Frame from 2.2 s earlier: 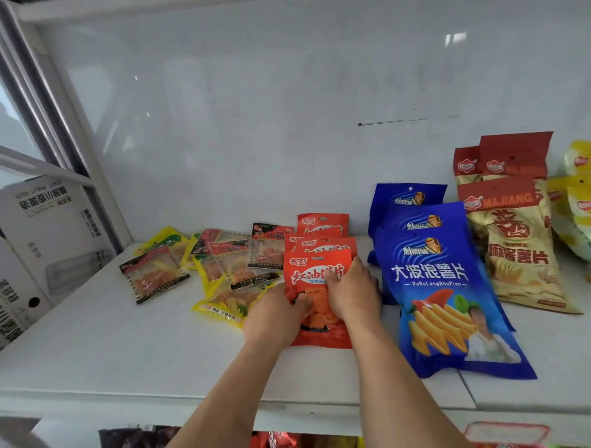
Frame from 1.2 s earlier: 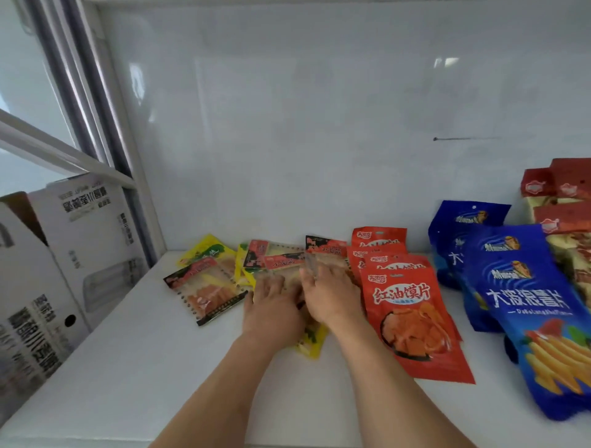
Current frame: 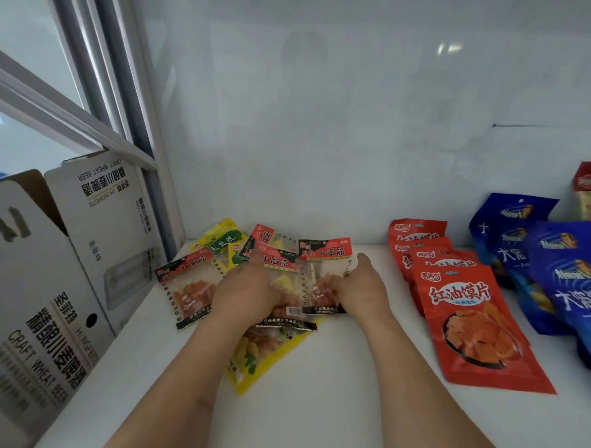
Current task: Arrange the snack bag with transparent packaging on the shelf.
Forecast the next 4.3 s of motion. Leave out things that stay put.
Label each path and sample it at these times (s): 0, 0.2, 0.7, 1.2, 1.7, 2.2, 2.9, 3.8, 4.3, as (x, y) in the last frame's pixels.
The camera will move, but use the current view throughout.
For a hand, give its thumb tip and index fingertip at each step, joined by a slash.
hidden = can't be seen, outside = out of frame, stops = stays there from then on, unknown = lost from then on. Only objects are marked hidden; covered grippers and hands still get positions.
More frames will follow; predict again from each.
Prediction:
transparent snack bag with red and black header: (325, 275) (337, 265) (347, 252) (344, 236) stops
transparent snack bag with red and black header: (282, 288) (283, 285) (294, 266) (351, 274) (355, 273) (348, 275) stops
transparent snack bag with red and black header: (270, 240) (270, 240) (270, 240) (270, 240) (270, 240) (282, 252) (263, 254) (271, 232) (330, 229)
transparent snack bag with red and black header: (192, 287) (192, 287) (192, 287) (192, 287) (192, 287) (192, 287) (199, 286) (195, 258) (230, 239)
left hand: (287, 293)/(256, 243) (276, 288)/(256, 237) (279, 270)/(267, 222) (336, 280)/(330, 249) (347, 273)/(341, 262) (269, 243)/(262, 235) (203, 281)/(151, 276) (190, 263)/(162, 232) (232, 237)/(201, 213)
right hand: (321, 276)/(341, 266) (338, 267)/(348, 263) (358, 253)/(355, 251) (368, 223)/(360, 251) (355, 251)/(363, 247) (302, 243)/(305, 228) (244, 256)/(276, 236) (276, 229)/(280, 236) (349, 213)/(352, 221)

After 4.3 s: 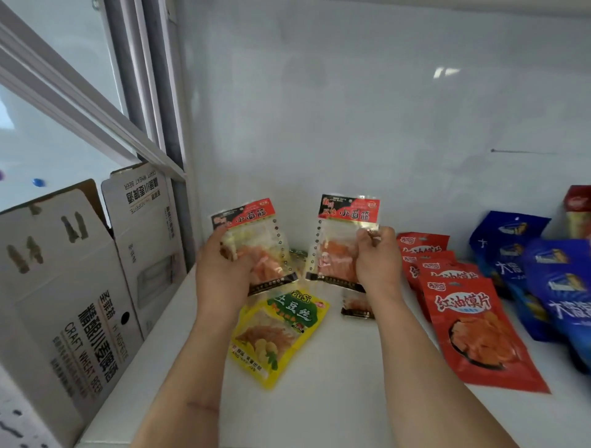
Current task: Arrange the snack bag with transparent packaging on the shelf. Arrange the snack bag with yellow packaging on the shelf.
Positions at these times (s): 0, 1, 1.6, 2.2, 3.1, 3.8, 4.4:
transparent snack bag with red and black header: (343, 240) (374, 277) stops
transparent snack bag with red and black header: (253, 247) (378, 333) (368, 329) (377, 330) stops
yellow snack bag with green label: (276, 333) (276, 333) (276, 333) (282, 324) (252, 349) stops
yellow snack bag with green label: (264, 277) (264, 277) (264, 277) (264, 277) (236, 288) (230, 264) (230, 264)
yellow snack bag with green label: hidden (308, 266) (308, 266) (298, 258) (274, 254) (263, 252) (252, 249)
yellow snack bag with green label: (241, 247) (241, 247) (241, 247) (241, 247) (232, 248) (231, 241) (243, 232)
left hand: (260, 244)/(231, 222) (374, 334)/(351, 297) (365, 329)/(350, 304) (292, 296)/(271, 273) (242, 252)/(238, 252) (230, 253)/(235, 259) (243, 254)/(244, 247)
right hand: (363, 226)/(366, 232) (394, 281)/(390, 287) (382, 287)/(397, 271) (303, 256)/(313, 247) (270, 253)/(284, 260) (289, 248)/(306, 251) (281, 250)/(284, 245)

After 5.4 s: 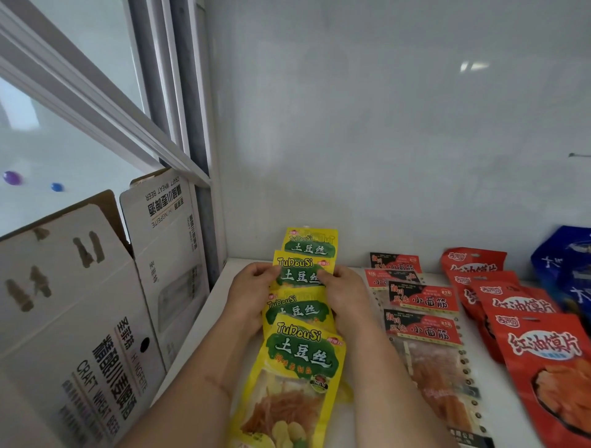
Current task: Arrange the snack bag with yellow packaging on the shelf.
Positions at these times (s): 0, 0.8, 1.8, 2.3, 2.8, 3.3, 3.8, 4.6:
yellow snack bag with green label: (291, 388) (291, 388) (281, 401) (266, 385) (296, 355) (299, 357) (298, 358) (302, 361)
yellow snack bag with green label: (297, 311) (297, 311) (308, 350) (327, 331) (309, 303) (303, 296) (302, 291) (291, 290)
left hand: (279, 268)/(280, 272) (273, 290)/(267, 283) (275, 393)/(246, 330) (254, 373)/(228, 320) (287, 347)/(258, 318) (298, 322)/(276, 313) (292, 273)/(259, 266) (297, 287)/(276, 281)
right hand: (315, 272)/(311, 275) (323, 266)/(332, 271) (309, 318)/(328, 336) (332, 292)/(332, 305) (332, 281)/(333, 314) (316, 286)/(345, 280) (318, 278)/(336, 273) (310, 263)/(328, 251)

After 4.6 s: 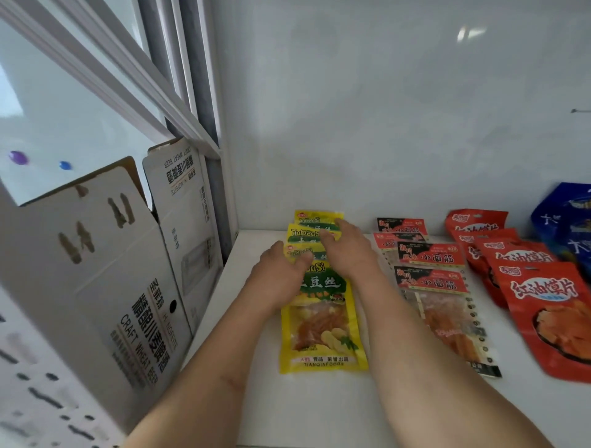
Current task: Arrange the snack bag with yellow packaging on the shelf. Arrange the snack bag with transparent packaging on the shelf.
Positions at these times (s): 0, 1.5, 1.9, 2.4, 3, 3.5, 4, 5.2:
transparent snack bag with red and black header: (392, 240) (392, 240) (392, 240) (392, 240) (392, 240) (411, 236) (399, 236) (382, 237)
transparent snack bag with red and black header: (429, 254) (429, 254) (429, 254) (429, 254) (429, 254) (418, 252) (407, 252) (389, 254)
transparent snack bag with red and black header: (441, 317) (441, 317) (441, 317) (441, 317) (441, 317) (435, 313) (433, 314) (451, 306)
yellow snack bag with green label: (320, 316) (316, 308) (317, 308) (318, 307) (312, 306) stops
left hand: (312, 248)/(290, 247) (316, 266)/(283, 255) (310, 262)/(291, 258) (312, 261)/(291, 259) (421, 252)/(391, 245) (428, 230)/(396, 238) (424, 248)/(415, 252) (495, 318)/(438, 276)
right hand: (321, 228)/(337, 218) (330, 217)/(346, 220) (316, 237)/(326, 233) (325, 235)/(330, 230) (436, 241)/(444, 228) (433, 243)/(428, 242) (426, 236)/(431, 237) (398, 218)/(390, 230)

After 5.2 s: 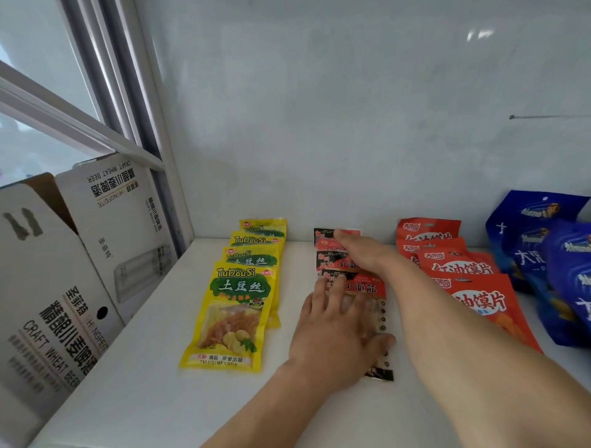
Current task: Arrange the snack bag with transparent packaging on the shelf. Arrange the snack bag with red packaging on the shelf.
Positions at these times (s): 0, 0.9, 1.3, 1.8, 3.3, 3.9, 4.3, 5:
red snack bag: (485, 309) (485, 309) (485, 309) (485, 309) (482, 340) (476, 346) stops
red snack bag: (455, 265) (455, 265) (455, 265) (455, 265) (422, 264) (418, 266) (420, 268) (423, 269)
red snack bag: (429, 246) (429, 246) (429, 246) hidden (418, 245) (415, 246) (412, 247) hidden
red snack bag: (428, 229) (428, 229) (428, 229) (428, 229) (425, 230) (416, 238) stops
left hand: (396, 332)/(365, 287) (377, 328)/(357, 290) (375, 326)/(355, 289) (379, 324)/(353, 290) (526, 326)/(459, 281) (519, 340)/(460, 294) (523, 346)/(461, 295) (501, 341)/(457, 296)
right hand: (337, 228)/(337, 239) (330, 252)/(338, 245) (335, 255)/(342, 245) (398, 253)/(400, 238) (439, 224)/(441, 238) (428, 230)/(434, 261) (425, 230)/(433, 232) (429, 242)/(436, 245)

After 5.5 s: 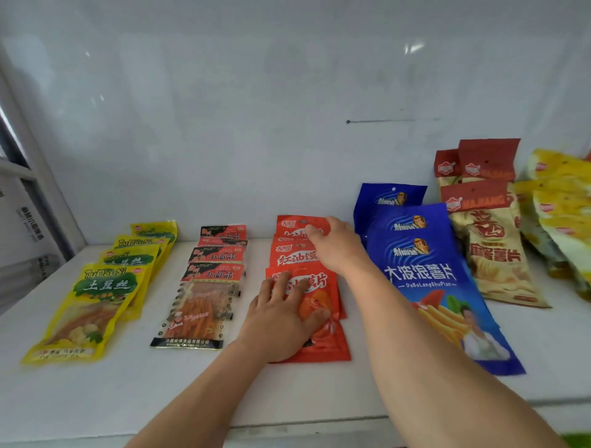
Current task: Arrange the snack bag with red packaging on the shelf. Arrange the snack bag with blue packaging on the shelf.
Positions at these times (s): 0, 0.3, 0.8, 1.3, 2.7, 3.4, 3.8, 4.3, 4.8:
blue potato chip bag: (436, 300) (436, 300) (442, 306) (428, 298) (417, 302) (419, 302) (416, 301) (419, 305) (423, 296)
blue potato chip bag: (408, 222) (408, 222) (401, 226) (392, 222) (390, 225) (391, 224) (386, 225) (382, 225) (371, 217)
blue potato chip bag: (390, 197) (390, 197) (390, 197) (392, 194) (384, 197) (374, 202) (370, 205) (371, 202) (365, 202)
left hand: (326, 307)/(307, 274) (329, 303)/(305, 272) (419, 266)/(391, 260) (394, 256)/(384, 255) (378, 244)/(373, 250) (390, 238)/(368, 236) (386, 240)/(369, 240) (417, 260)/(394, 241) (410, 267)/(395, 248)
right hand: (305, 220)/(324, 218) (351, 198)/(355, 195) (428, 250)/(440, 236) (411, 254)/(443, 226) (408, 244)/(422, 249) (411, 240)/(425, 248) (408, 242)/(443, 224) (404, 245)/(427, 230) (371, 217)/(373, 204)

